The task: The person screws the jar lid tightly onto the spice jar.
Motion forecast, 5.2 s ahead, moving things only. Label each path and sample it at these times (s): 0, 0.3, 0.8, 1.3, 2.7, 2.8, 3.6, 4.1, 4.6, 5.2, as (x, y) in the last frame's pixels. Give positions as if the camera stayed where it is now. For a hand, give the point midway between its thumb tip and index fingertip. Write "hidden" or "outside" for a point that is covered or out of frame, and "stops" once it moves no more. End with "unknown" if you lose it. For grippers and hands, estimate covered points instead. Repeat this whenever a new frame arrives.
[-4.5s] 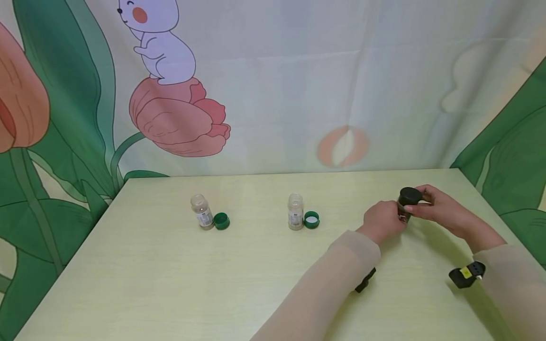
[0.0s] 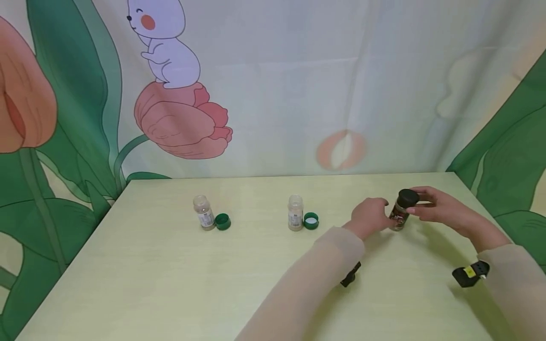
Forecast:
left hand: (373, 209) (373, 207) (370, 202) (368, 210) (323, 237) (318, 238) (277, 218) (275, 208) (279, 201) (288, 200)
right hand: (386, 197) (392, 194) (402, 192) (402, 200) (367, 229) (363, 230) (328, 226) (315, 221) (306, 212) (303, 206)

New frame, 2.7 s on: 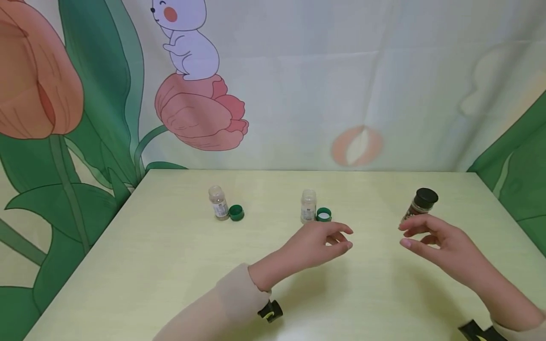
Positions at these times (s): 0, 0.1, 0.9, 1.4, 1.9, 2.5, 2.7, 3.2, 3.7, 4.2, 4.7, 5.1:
left hand: (336, 233) (330, 233) (290, 212) (288, 201) (292, 195) (301, 194) (302, 195) (303, 198) (303, 203) stops
right hand: (380, 226) (377, 228) (341, 222) (328, 216) (319, 207) (316, 201) (315, 204) stops

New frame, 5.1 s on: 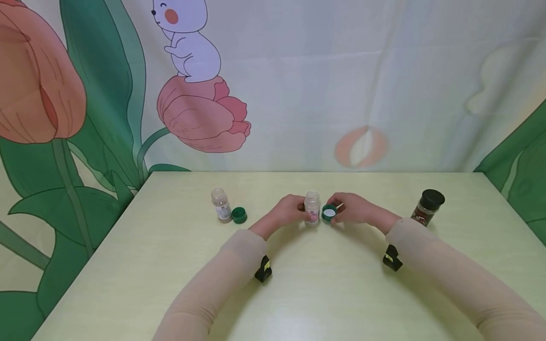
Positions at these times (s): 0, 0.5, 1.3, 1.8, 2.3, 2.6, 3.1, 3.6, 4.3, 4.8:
green jar lid with white liner: (328, 213) (330, 200) (328, 197) (328, 194) (328, 193) (326, 192) (320, 191) (316, 192) (312, 194) (311, 194)
right hand: (317, 209) (318, 200) (316, 195) (315, 193) (313, 192) (311, 191) (307, 192) (302, 193) stops

